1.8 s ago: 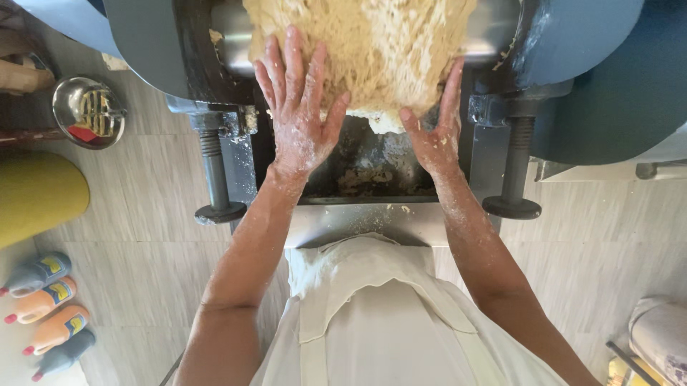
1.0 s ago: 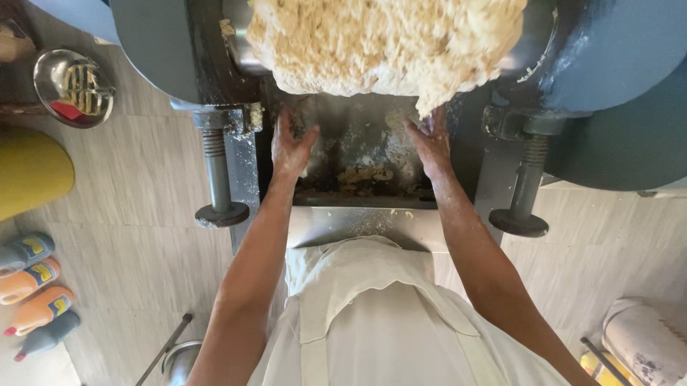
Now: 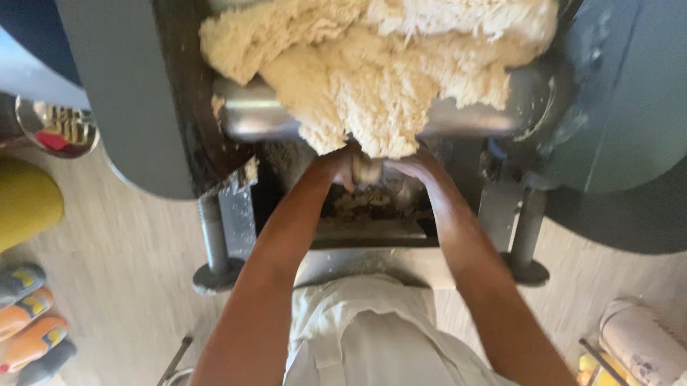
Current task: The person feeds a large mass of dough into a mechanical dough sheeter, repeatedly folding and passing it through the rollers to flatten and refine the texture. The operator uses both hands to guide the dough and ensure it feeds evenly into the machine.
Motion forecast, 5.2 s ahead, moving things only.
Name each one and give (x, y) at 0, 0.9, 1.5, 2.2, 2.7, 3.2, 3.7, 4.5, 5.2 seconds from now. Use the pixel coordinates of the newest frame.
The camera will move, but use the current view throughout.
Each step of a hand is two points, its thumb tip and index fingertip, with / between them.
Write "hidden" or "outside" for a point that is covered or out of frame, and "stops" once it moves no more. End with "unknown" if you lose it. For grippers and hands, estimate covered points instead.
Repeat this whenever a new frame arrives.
large mass of pale dough: (376, 66) (381, 173) (384, 82) (373, 80) (385, 74) (395, 82) (381, 87) (382, 81) (393, 96)
left hand: (376, 157)/(369, 122) (360, 178)/(339, 153) (347, 147)/(320, 102) (303, 145)/(341, 139) (272, 175)/(291, 159) (249, 142)/(267, 118) (279, 134)/(297, 129) (277, 174)/(271, 137) (277, 181)/(259, 144)
right hand: (402, 126)/(396, 124) (393, 185)/(386, 170) (442, 128)/(433, 108) (487, 129)/(444, 127) (493, 169)/(474, 150) (474, 134)/(463, 110) (493, 124)/(458, 92) (524, 152)/(495, 115) (498, 146)/(488, 117)

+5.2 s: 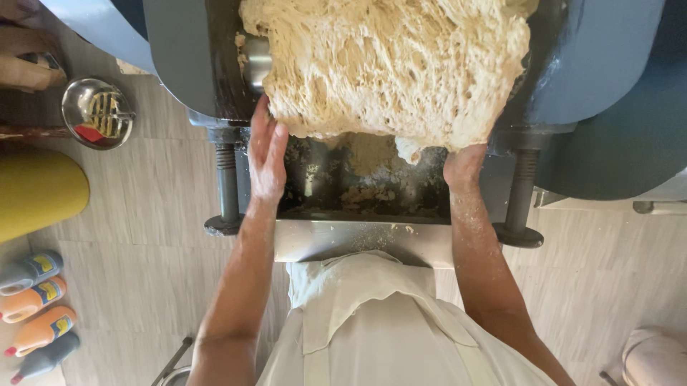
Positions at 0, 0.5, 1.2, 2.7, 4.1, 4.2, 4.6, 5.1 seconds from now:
large mass of pale dough: (392, 66) (393, 70) (380, 69) (381, 63) (399, 86) (401, 88) (407, 71) (398, 76)
left hand: (287, 123)/(272, 98) (305, 121)/(289, 108) (297, 97)/(270, 72) (323, 118)/(265, 83) unknown
right hand: (488, 121)/(479, 98) (464, 123)/(449, 110) (495, 101)/(464, 73) (406, 129)/(443, 104) (441, 153)/(442, 143) (433, 157)/(427, 151) (437, 124)/(428, 120) (425, 113)/(413, 100)

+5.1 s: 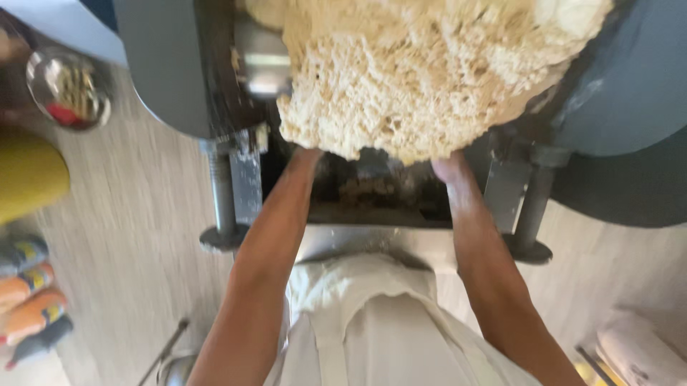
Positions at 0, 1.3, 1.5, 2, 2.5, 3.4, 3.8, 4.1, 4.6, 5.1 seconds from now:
large mass of pale dough: (413, 73) (398, 67) (401, 65) (440, 58) (391, 156) (393, 60) (379, 69) (389, 67) (387, 58) (387, 71)
left hand: (340, 90)/(334, 79) (313, 102)/(311, 101) (322, 101)/(311, 92) (348, 95)/(313, 67) (362, 202)/(353, 163) (315, 139)/(305, 105) (311, 116)/(353, 97) (316, 144)/(358, 126) (294, 112)/(327, 92) (294, 136)/(320, 132)
right hand: (441, 116)/(427, 99) (447, 97)/(453, 86) (428, 85)/(428, 73) (417, 103)/(414, 92) (399, 191)/(399, 167) (466, 52)/(437, 30) (487, 155)/(458, 148) (426, 138)/(402, 131) (437, 153)/(417, 140) (428, 113)/(401, 100)

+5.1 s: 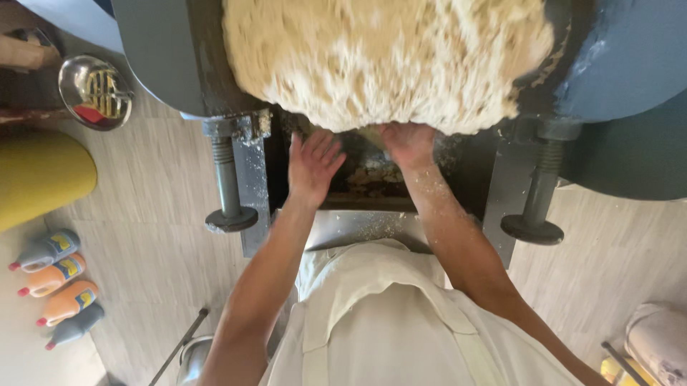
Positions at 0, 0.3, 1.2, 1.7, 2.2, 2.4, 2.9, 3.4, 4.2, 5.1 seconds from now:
large mass of pale dough: (384, 60) (389, 59) (386, 58) (387, 62) (379, 60) (374, 62) (386, 52) (388, 45) (398, 50) (391, 54)
left hand: (293, 128)/(321, 124) (306, 95)/(334, 75) (292, 100)/(321, 76) (295, 124)/(326, 118) (295, 102)/(327, 79) (289, 112)/(328, 90) (299, 125)/(330, 122) (301, 129)/(337, 120) (278, 98)/(335, 89) (370, 126)/(363, 92)
right hand: (428, 100)/(400, 89) (430, 122)/(408, 110) (435, 140)/(413, 150) (438, 83)/(414, 66) (410, 136)/(384, 132) (433, 106)/(401, 88) (449, 106)/(430, 90) (420, 137)/(465, 120) (416, 151)/(483, 129) (449, 121)/(456, 98)

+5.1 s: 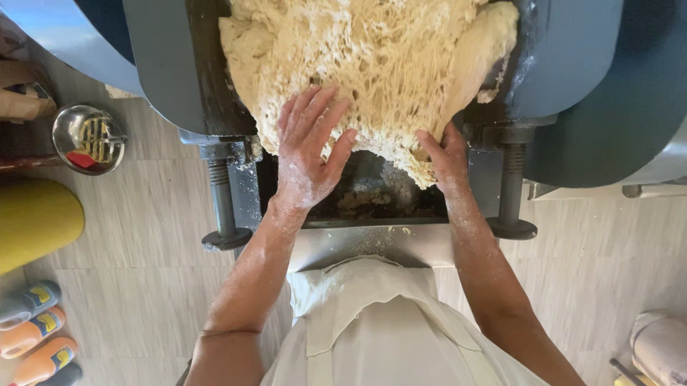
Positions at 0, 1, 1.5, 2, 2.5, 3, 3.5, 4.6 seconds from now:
large mass of pale dough: (365, 77) (376, 62) (382, 79) (392, 80) (414, 72) (406, 57) (366, 143) (333, 64)
left hand: (351, 133)/(342, 104) (316, 160)/(302, 149) (353, 119)/(337, 94) (360, 121)/(329, 92) (324, 114)/(291, 99) (348, 115)/(315, 103) (316, 161)/(307, 142) (303, 79)/(247, 47)
right hand: (421, 133)/(426, 113) (436, 146)/(440, 129) (390, 127)/(389, 117) (414, 98)/(419, 91) (435, 86)/(428, 85) (392, 127)/(381, 134) (367, 191)/(357, 168) (433, 102)/(424, 93)

